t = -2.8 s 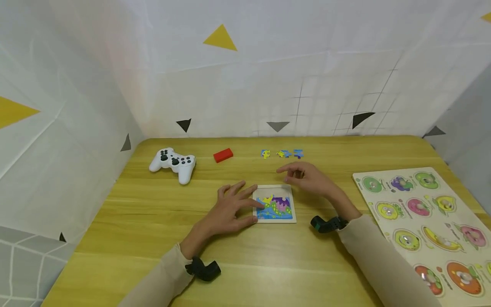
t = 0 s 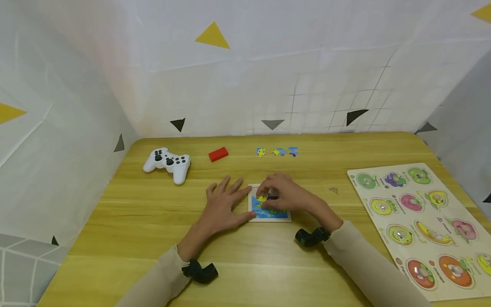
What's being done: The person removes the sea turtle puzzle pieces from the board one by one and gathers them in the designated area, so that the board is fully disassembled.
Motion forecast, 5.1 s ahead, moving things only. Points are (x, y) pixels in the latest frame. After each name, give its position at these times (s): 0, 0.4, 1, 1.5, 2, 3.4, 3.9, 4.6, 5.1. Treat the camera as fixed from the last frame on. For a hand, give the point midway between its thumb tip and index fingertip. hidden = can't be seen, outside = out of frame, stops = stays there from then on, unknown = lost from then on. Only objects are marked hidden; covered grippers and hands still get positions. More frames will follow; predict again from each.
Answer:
blue and yellow puzzle piece: (259, 201) (258, 202) (258, 202) (258, 201) (259, 193) (267, 171) (263, 168) (261, 166) (260, 166)
right hand: (265, 202) (264, 204) (262, 204) (262, 202) (263, 194) (273, 172) (268, 169) stops

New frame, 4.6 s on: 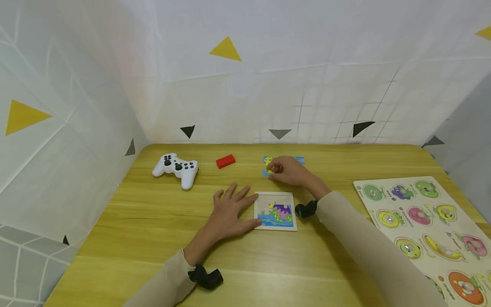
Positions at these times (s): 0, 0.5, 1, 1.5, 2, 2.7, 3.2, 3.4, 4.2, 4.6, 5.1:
right hand: (273, 174) (272, 173) (279, 174) (282, 191) (281, 203) (277, 210) stops

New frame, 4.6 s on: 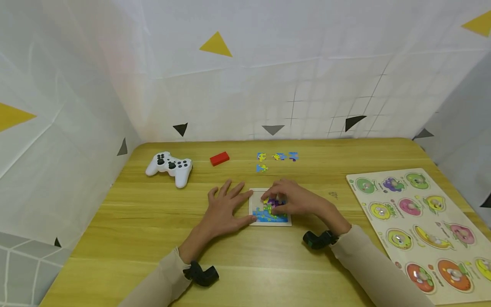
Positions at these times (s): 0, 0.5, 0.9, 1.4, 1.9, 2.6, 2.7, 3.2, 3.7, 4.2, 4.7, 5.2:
green, yellow and purple puzzle piece: (270, 205) (270, 205) (271, 203) (273, 197) (276, 193) (280, 183) (280, 183) (282, 178) (281, 174) (279, 172) (277, 169) (278, 168)
right hand: (271, 207) (272, 207) (273, 204) (276, 199) (279, 193) (285, 184) (285, 184) (286, 179) (285, 174) (283, 171) stops

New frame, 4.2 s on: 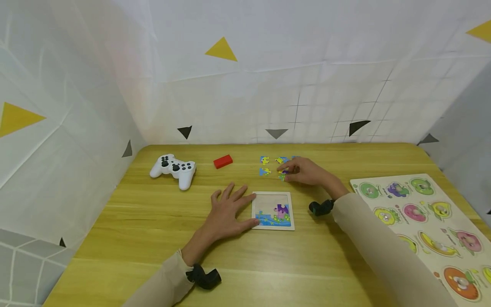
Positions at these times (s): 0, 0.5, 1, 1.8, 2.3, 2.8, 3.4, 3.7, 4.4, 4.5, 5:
right hand: (287, 175) (286, 172) (286, 171) (293, 176) (294, 186) (288, 204) (287, 210) stops

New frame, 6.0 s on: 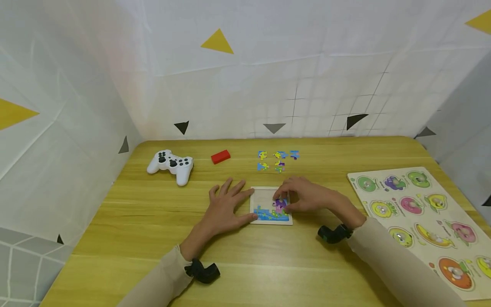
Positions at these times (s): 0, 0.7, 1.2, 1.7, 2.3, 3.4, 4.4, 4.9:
purple and pink puzzle piece: (281, 204) (281, 200) (288, 190) (296, 181) (299, 175) (295, 166) stops
right hand: (284, 206) (285, 201) (292, 192) (300, 184) (303, 177) (299, 166) (291, 172) (277, 193)

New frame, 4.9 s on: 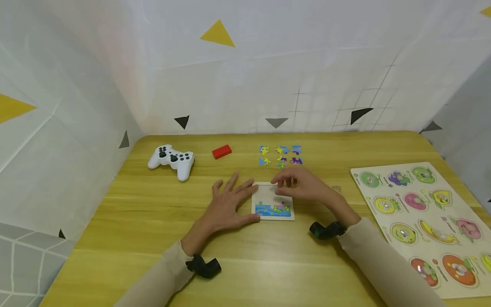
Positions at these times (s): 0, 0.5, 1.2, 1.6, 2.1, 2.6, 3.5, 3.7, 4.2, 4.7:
blue corner puzzle piece: (262, 210) (262, 210) (262, 210) (262, 212) (262, 212) (261, 211) (261, 211) (261, 210) (267, 197) (269, 184)
right hand: (278, 189) (269, 207) (269, 209) (269, 208) (268, 210) (267, 213) (264, 215) (265, 212) (270, 197) (274, 186)

